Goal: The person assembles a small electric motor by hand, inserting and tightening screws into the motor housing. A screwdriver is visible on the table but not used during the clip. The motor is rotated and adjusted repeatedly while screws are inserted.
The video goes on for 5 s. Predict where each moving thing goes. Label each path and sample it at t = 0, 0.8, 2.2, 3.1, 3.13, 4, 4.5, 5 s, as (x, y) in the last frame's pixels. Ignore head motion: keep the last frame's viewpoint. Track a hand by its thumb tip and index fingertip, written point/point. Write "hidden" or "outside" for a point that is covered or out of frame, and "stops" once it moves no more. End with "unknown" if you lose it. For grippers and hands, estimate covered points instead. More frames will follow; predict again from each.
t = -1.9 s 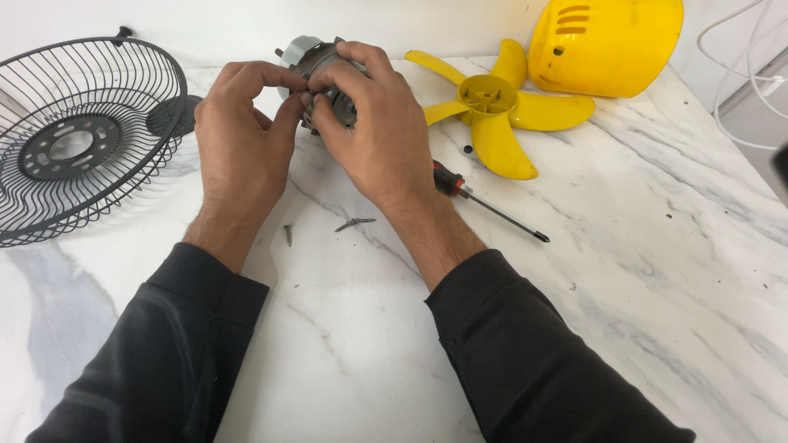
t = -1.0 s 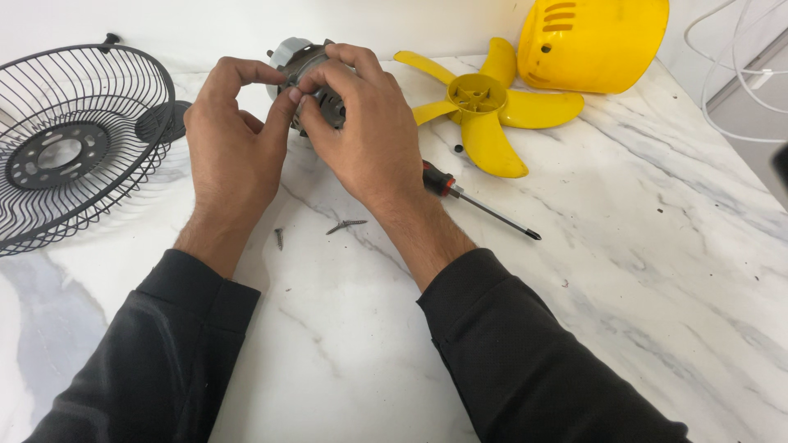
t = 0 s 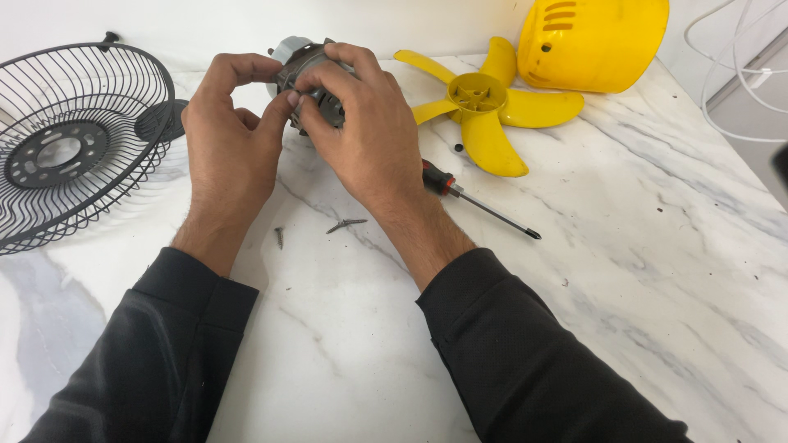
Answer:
thin silver screw: (296, 88) (296, 90) (298, 89) hidden hidden (295, 88) (304, 88) (320, 98)
left hand: (293, 96)/(271, 78) (294, 96)/(273, 78) (294, 98)/(274, 77) (293, 94)/(279, 79) (293, 94)/(279, 80) (293, 94)/(283, 85) (280, 88)/(276, 76) (253, 86)/(241, 64)
right hand: (300, 106)/(308, 88) (300, 106)/(310, 85) (300, 104)/(309, 87) (304, 106)/(311, 90) (304, 106)/(311, 89) (300, 104)/(307, 85) (305, 96)/(316, 81) (320, 108)/(329, 94)

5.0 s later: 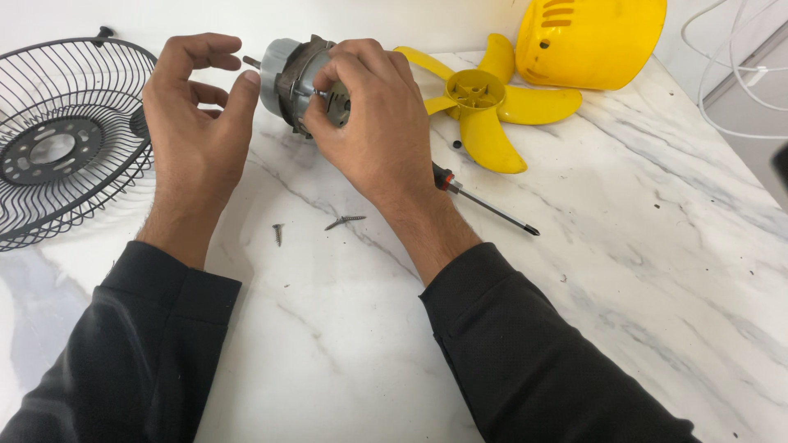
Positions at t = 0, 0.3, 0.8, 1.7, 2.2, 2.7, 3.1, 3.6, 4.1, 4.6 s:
thin silver screw: (316, 94) (309, 92) (318, 86) (327, 87) (329, 80) (322, 72) (326, 69) (315, 77) (304, 73) (300, 74)
left hand: (248, 81)/(235, 58) (236, 80)/(206, 29) (281, 94)/(272, 58) (299, 103)/(289, 95) (293, 96)/(287, 92) (285, 93)/(283, 78) (300, 97)/(284, 82) (313, 88)/(276, 87) (300, 87)/(269, 81) (293, 87)/(271, 79)
right hand: (317, 103)/(326, 89) (312, 101)/(322, 90) (319, 98)/(325, 86) (334, 91)/(336, 81) (338, 83)/(338, 78) (329, 71)/(335, 69) (331, 70)/(336, 67) (322, 76)/(332, 74) (314, 82)/(323, 75) (308, 85)/(320, 76)

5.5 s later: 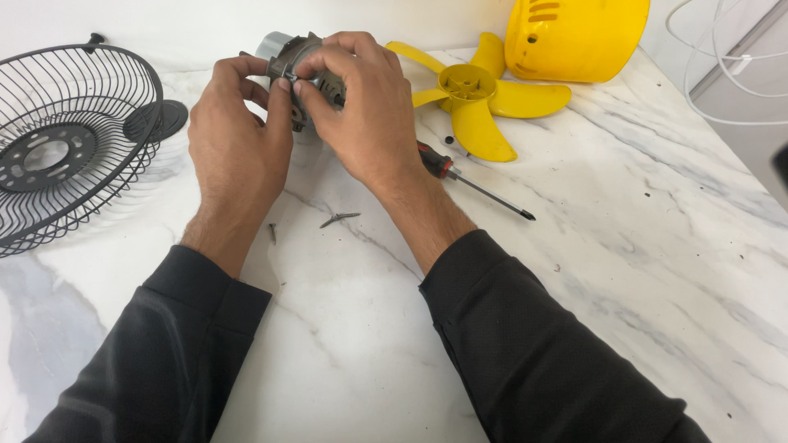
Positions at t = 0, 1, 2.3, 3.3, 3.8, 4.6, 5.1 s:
left hand: (283, 87)/(261, 74) (291, 89)/(269, 75) (296, 85)/(274, 77) (287, 82)/(277, 73) (305, 91)/(273, 73) stops

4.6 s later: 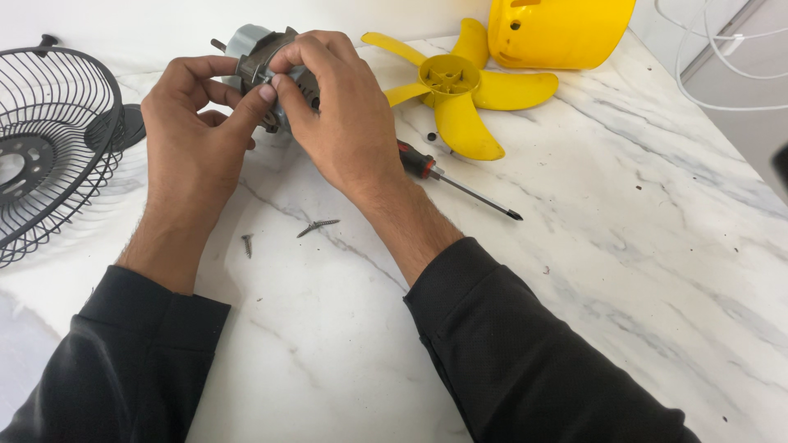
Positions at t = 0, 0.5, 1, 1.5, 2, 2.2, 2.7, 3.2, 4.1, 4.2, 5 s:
left hand: (273, 91)/(239, 72) (270, 90)/(241, 77) (269, 91)/(238, 73) (266, 88)/(239, 70) (264, 89)/(237, 71) (265, 84)/(237, 72) (265, 89)/(239, 74) (265, 83)/(239, 73) (261, 80)/(241, 72) (263, 81)/(241, 73) (266, 91)/(242, 73)

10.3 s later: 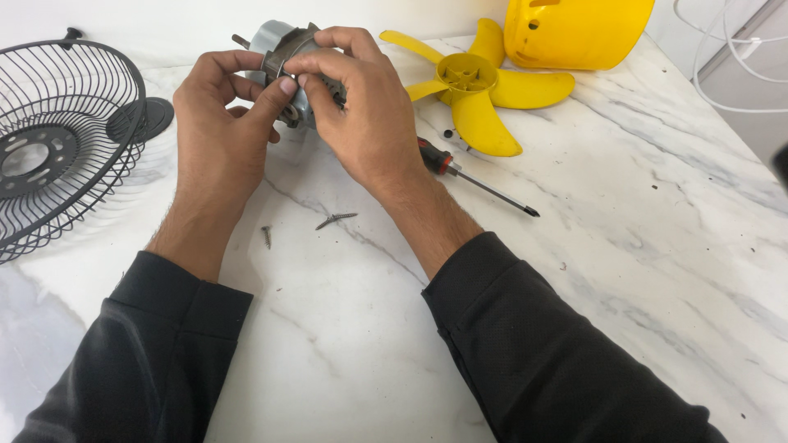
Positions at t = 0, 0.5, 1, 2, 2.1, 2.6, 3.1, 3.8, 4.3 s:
thin silver screw: (294, 76) (293, 73) (291, 73) (294, 73) (294, 73) (303, 69) (311, 73) stops
left hand: (292, 84)/(265, 66) (290, 77)/(266, 67) (293, 81)/(267, 65) (270, 66)/(269, 67) (270, 65)/(270, 69) (278, 69)/(275, 67) (280, 74)/(277, 78) (281, 71)/(279, 77) (279, 71)/(278, 71)
right hand: (304, 81)/(294, 65) (300, 79)/(304, 70) (302, 78)/(306, 51) (294, 88)/(299, 67) (294, 90)/(299, 67) (306, 81)/(319, 56) (316, 82)/(319, 70) (320, 79)/(315, 61) (315, 76)/(318, 61)

